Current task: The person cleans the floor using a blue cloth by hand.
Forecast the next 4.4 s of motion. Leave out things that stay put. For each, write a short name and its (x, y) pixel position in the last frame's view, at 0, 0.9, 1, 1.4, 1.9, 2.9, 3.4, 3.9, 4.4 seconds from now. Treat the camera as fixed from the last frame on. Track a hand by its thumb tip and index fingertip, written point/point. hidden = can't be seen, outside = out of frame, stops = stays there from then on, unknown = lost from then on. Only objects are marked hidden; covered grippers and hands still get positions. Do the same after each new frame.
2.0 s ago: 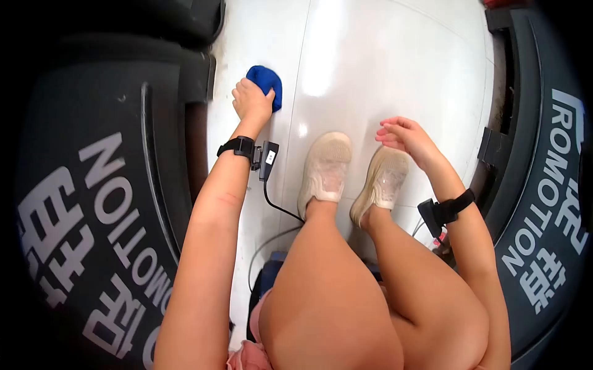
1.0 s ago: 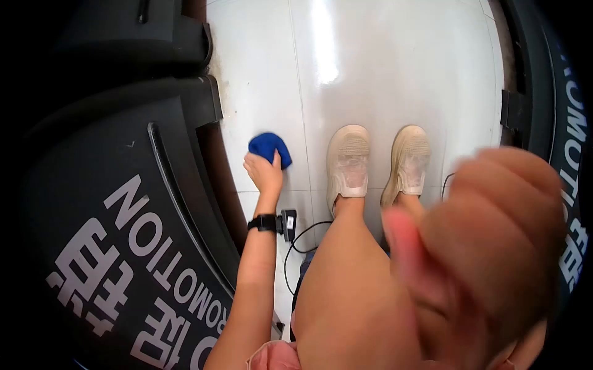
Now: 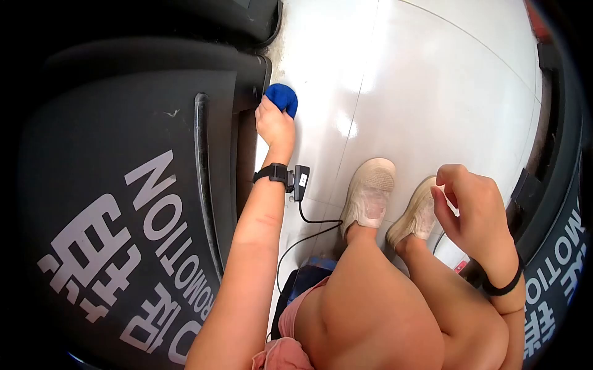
blue cloth: (282, 99) (285, 57) (286, 46) (289, 39) (277, 142) (285, 33) (275, 152) (289, 43) (285, 107)
left hand: (282, 106)/(266, 92) (284, 64)/(273, 61) (284, 52)/(275, 49) (288, 42)/(276, 39) (278, 146)/(261, 135) (288, 39)/(276, 36) (275, 158)/(262, 146) (289, 53)/(278, 48) (289, 113)/(269, 103)
right hand: (442, 188)/(444, 178) (421, 176)/(422, 167) (422, 176)/(424, 166) (435, 179)/(440, 173) (449, 199)/(458, 192) (432, 182)/(438, 173) (435, 195)/(442, 189) (434, 173)/(438, 166) (440, 177)/(445, 168)

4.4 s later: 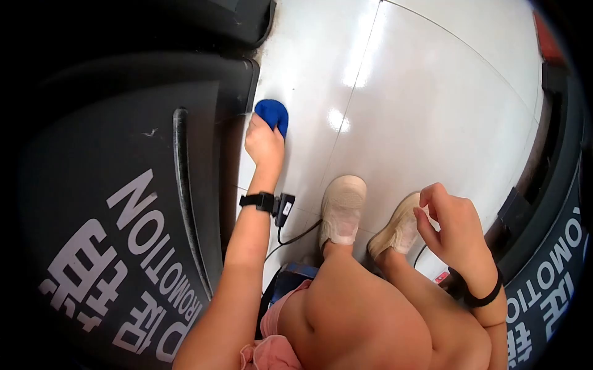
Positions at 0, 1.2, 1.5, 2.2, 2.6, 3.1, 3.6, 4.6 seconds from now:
blue cloth: (272, 116) (261, 138) (261, 151) (275, 62) (284, 49) (324, 70) (299, 29) (236, 168)
left hand: (276, 122)/(256, 110) (260, 157)/(242, 144) (263, 154)/(245, 142) (275, 68)/(265, 66) (284, 53)/(269, 48) (321, 81)/(315, 55) (298, 36)/(285, 11) (238, 170)/(219, 154)
right hand: (422, 209)/(429, 203) (433, 209)/(444, 205) (431, 209)/(440, 204) (407, 205)/(410, 202) (421, 213)/(427, 209) (419, 210)/(423, 204) (419, 211)/(426, 206) (395, 289)/(405, 286)

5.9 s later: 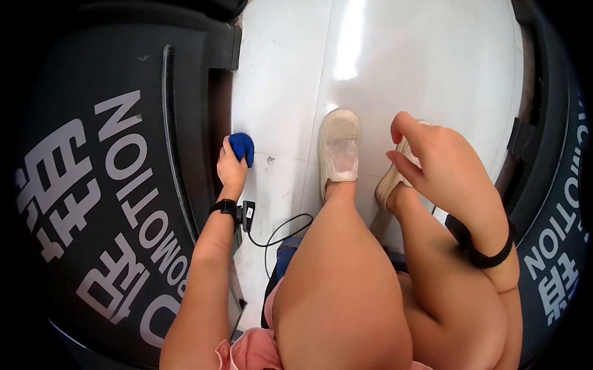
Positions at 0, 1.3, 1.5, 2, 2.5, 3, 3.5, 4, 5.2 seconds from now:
blue cloth: (241, 148) (305, 83) (303, 31) (259, 65) (220, 146) (263, 103) (237, 97) (235, 87) (302, 141)
left hand: (244, 154)/(229, 133) (305, 88)/(293, 60) (309, 29)/(288, 4) (262, 63)/(242, 42) (219, 140)/(204, 149) (264, 113)/(245, 94) (243, 102)/(221, 90) (237, 91)/(217, 84) (296, 154)/(295, 128)
right hand: (400, 154)/(410, 138) (402, 145)/(414, 141) (401, 137)/(414, 133) (396, 157)/(402, 146) (399, 178)/(410, 168) (376, 178)/(386, 165) (399, 164)/(406, 152) (380, 154)/(384, 141) (409, 182)/(410, 172)

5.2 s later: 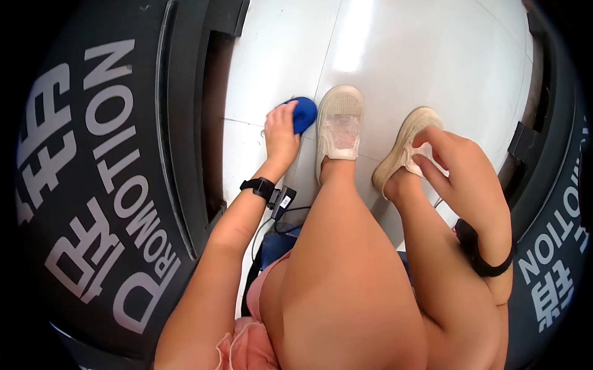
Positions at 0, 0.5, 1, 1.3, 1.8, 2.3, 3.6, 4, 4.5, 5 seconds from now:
blue cloth: (301, 114) (212, 117) (294, 118) (241, 108) (212, 123) (226, 156) (323, 151) (335, 92) (293, 157) (337, 118)
left hand: (293, 128)/(295, 100) (213, 116)/(194, 122) (295, 128)/(281, 105) (245, 107)/(220, 102) (210, 116)/(194, 127) (231, 155)/(212, 141) (319, 153)/(321, 131) (334, 94)/(325, 69) (290, 162)/(283, 141) (334, 123)/(329, 100)
right hand: (423, 158)/(424, 148) (419, 158)/(424, 149) (394, 151)/(400, 142) (404, 150)/(409, 140) (423, 153)/(428, 141) (470, 259)/(479, 253) (403, 240)/(408, 231) (408, 221)/(411, 215) (383, 224)/(390, 227) (381, 222)/(389, 222)

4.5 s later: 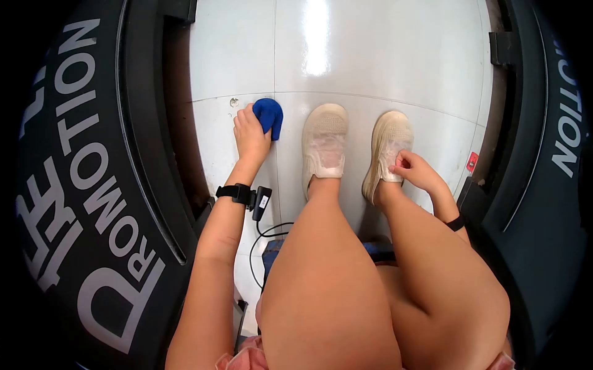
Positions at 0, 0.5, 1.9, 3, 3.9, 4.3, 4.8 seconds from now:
blue cloth: (268, 117) (301, 59) (271, 84) (312, 94) (447, 102) (474, 156) (423, 176)
left hand: (266, 124)/(252, 101) (300, 66)/(287, 42) (270, 92)/(253, 70) (318, 116)/(332, 127) (389, 156)/(396, 168) (319, 162)/(312, 157) (331, 141)/(310, 146)
right hand: (391, 165)/(400, 167) (389, 165)/(398, 164) (390, 164)/(400, 165) (369, 149)/(341, 147) (478, 125)/(465, 87) (494, 158)/(479, 143) (419, 182)/(435, 169)

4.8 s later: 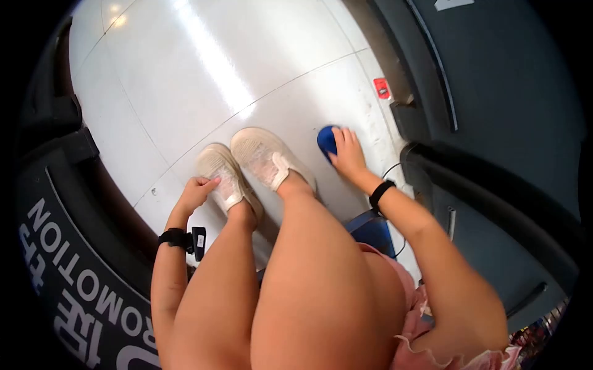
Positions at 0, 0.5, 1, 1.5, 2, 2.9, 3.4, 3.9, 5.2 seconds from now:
blue cloth: (330, 142) (378, 74) (364, 172) (372, 86) (373, 121) (349, 142) (371, 53) (334, 115) (362, 28)
left hand: (219, 176)/(206, 192) (218, 168)/(218, 178) (230, 181)/(220, 177) (231, 168)/(219, 184) (232, 172)/(216, 178) (231, 171)/(216, 184) (223, 161)/(216, 185) stops
right hand: (331, 148)/(336, 126) (376, 73)/(389, 62) (372, 178)/(362, 169) (382, 79)/(378, 66) (383, 139)/(379, 118) (357, 141)/(348, 128) (375, 50)/(385, 43) (341, 129)/(337, 102) (358, 27)/(371, 23)

